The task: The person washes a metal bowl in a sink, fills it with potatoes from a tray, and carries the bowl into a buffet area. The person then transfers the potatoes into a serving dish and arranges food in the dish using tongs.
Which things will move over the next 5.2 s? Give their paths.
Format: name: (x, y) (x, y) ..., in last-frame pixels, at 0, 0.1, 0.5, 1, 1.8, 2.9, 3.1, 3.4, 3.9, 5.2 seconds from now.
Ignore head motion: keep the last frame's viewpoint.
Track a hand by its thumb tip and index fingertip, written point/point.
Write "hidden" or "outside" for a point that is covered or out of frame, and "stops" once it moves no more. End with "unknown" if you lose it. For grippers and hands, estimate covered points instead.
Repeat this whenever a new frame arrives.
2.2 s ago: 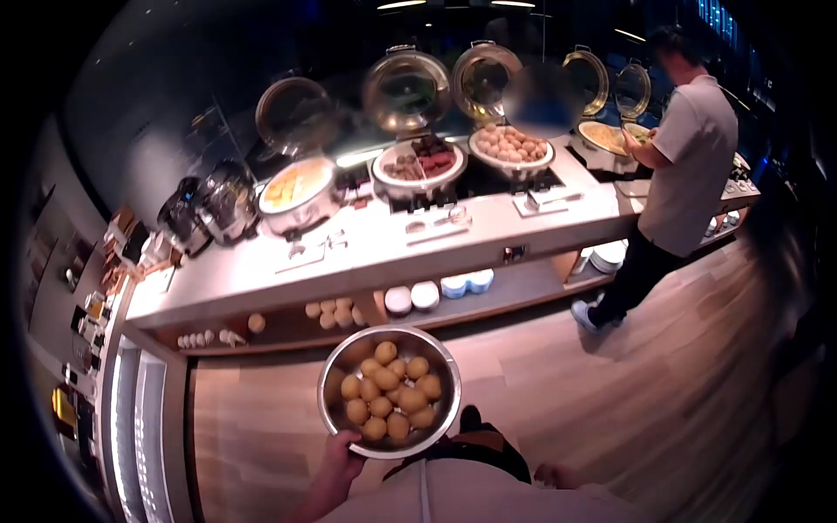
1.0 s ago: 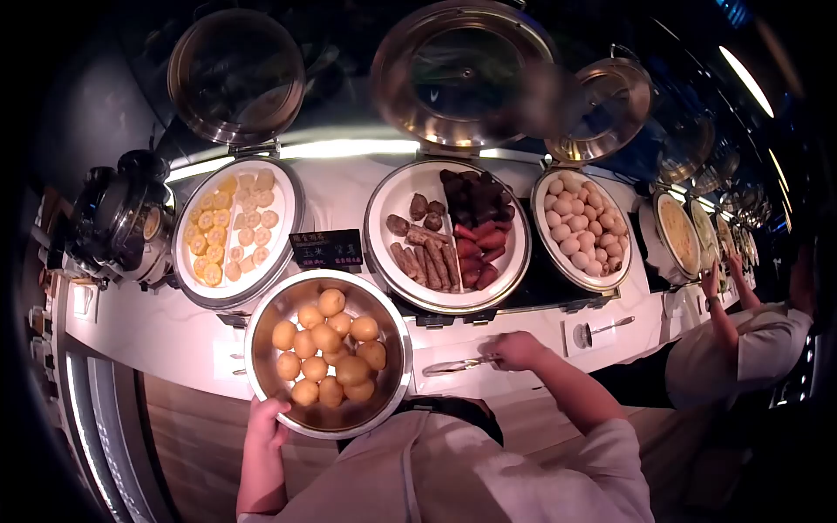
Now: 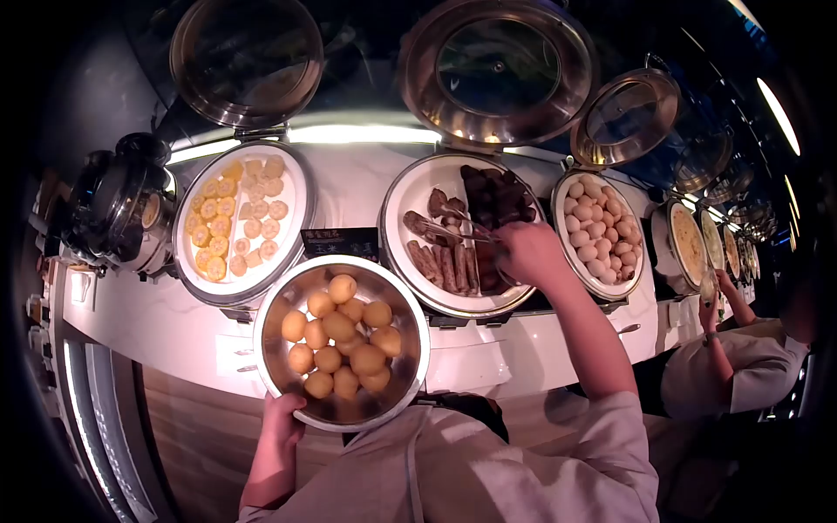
metal bowl: (341, 344) (342, 340) (351, 338) (348, 344) (349, 348) (355, 337) (357, 342) (349, 347) (352, 343) (366, 338)
metal serving tongs: (460, 229) (476, 246) (477, 221) (461, 229) (447, 213) (509, 226) (483, 225) (442, 237) (458, 226) (493, 235)
pile of yellow potatoes: (340, 340) (340, 336) (349, 334) (346, 340) (347, 345) (353, 335) (354, 338) (346, 344) (348, 341) (364, 335)
round brown taro: (415, 222) (415, 222) (415, 222) (425, 209) hidden hidden hidden hidden hidden hidden
oval brown taro: (437, 201) (437, 201) (437, 201) (437, 201) (437, 200) (470, 234) hidden hidden hidden hidden
left hand: (302, 400)/(298, 363) (302, 397)/(300, 359) (306, 394)/(307, 361) (311, 404)/(307, 369) (321, 412)/(311, 373) (321, 399)/(315, 359) (323, 404)/(317, 364) (320, 406)/(310, 370) (322, 404)/(313, 368) (334, 395)/(326, 359)
right hand: (507, 251)/(505, 240) (520, 274)/(517, 262) (515, 254)/(514, 242) (500, 248)/(500, 241) (480, 223)/(482, 218) (520, 258)/(531, 241) (485, 236)/(502, 222) (468, 240)/(485, 247) (511, 242)/(524, 239) (536, 267)/(546, 262)

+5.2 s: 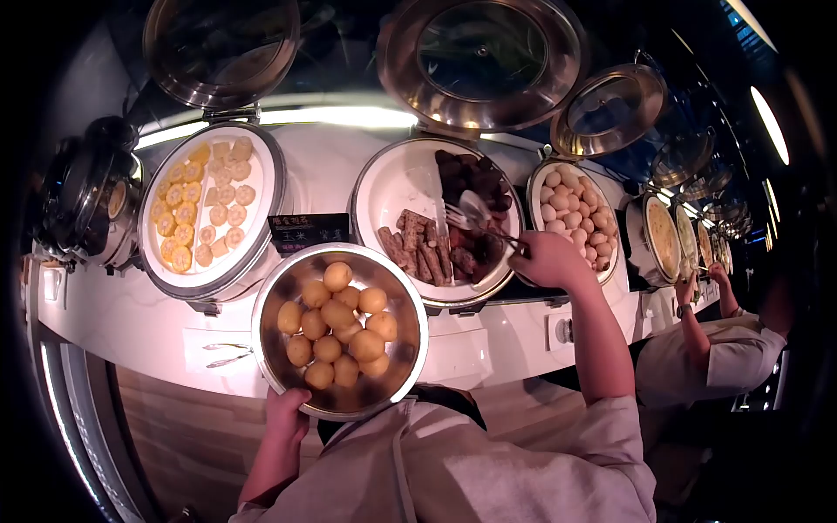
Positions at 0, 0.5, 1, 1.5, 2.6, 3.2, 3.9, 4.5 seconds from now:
metal bowl: (339, 331) (338, 335) (334, 335) (330, 334) (323, 339) (322, 337) (325, 333) (370, 300)
metal serving tongs: (484, 226) (466, 230) (460, 228) (435, 238) (442, 202) (432, 210) (462, 252) (472, 268)
pile of yellow potatoes: (336, 328) (337, 331) (332, 330) (328, 330) (328, 334) (325, 331) (324, 326) (355, 287)
short brown yam piece: (416, 221) (416, 221) (416, 221) (416, 221) (416, 221) (423, 206) (435, 252) hidden
left hand: (308, 394)/(298, 354) (309, 400)/(298, 362) (305, 401)/(294, 363) (301, 401)/(289, 361) (304, 407)/(291, 370) (303, 405)/(288, 368) (300, 401)/(289, 362) (318, 359)/(315, 324)
right hand: (516, 257)/(526, 251) (487, 247)/(477, 241) (476, 236)/(490, 246) (472, 249)/(487, 249) (484, 210)/(491, 195) (471, 223)/(479, 214) (500, 275)/(524, 265) (537, 308)/(544, 275)

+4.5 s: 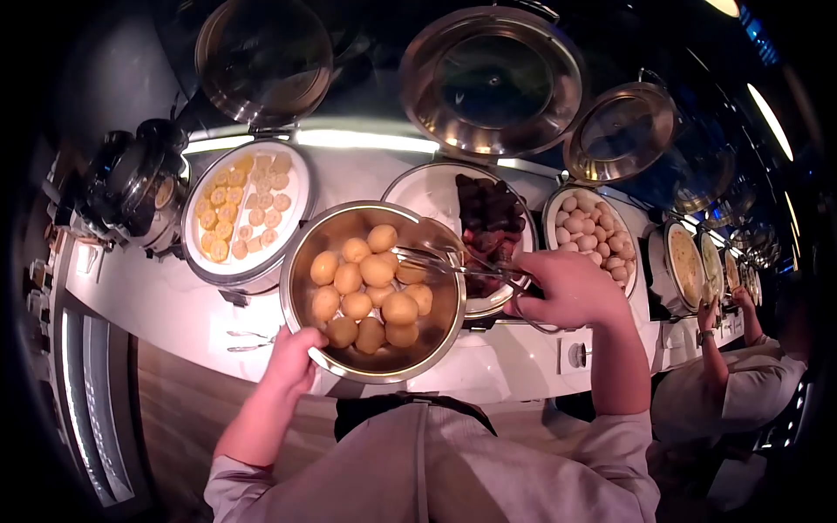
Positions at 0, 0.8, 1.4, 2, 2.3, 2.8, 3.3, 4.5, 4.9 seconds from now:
metal bowl: (373, 292) (419, 166) (450, 160) (440, 146) (450, 135) (428, 128) (290, 225) (333, 335) (346, 334)
metal serving tongs: (458, 265) (534, 221) (535, 223) (523, 217) (512, 209) (531, 239) (509, 286) (527, 258) (527, 272)
pile of yellow potatoes: (370, 290) (404, 181) (428, 201) (433, 210) stops
left hand: (320, 334)/(324, 308) (383, 145)/(386, 125) (410, 166)/(421, 126) (390, 161)/(398, 119) (398, 163)/(419, 120) (373, 151)/(368, 116) (248, 299)/(245, 283) (305, 392)/(295, 370) (314, 391)/(304, 366)
right hand: (514, 304)/(527, 277) (568, 263)/(572, 254) (565, 266)/(568, 257) (546, 257)/(556, 251) (534, 245)/(543, 239) (553, 279)/(562, 277) (539, 312)/(542, 303) (545, 296)/(561, 284) (549, 303)/(555, 299)

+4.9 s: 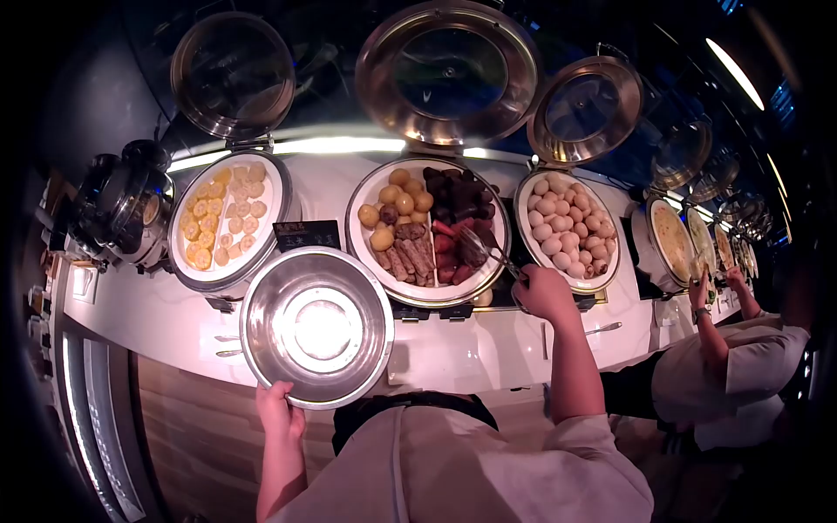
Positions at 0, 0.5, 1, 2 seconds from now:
metal bowl: (316, 327) (322, 334) (341, 319) (330, 342)
metal serving tongs: (492, 254) (463, 201) (498, 267) (498, 243)
left hand: (288, 383)/(279, 360) (293, 387)/(283, 363) (304, 369)/(295, 342) (296, 390)/(287, 366)
right hand: (517, 283)/(524, 279) (487, 235)/(495, 227) (523, 298)/(526, 296) (536, 279)/(535, 270)

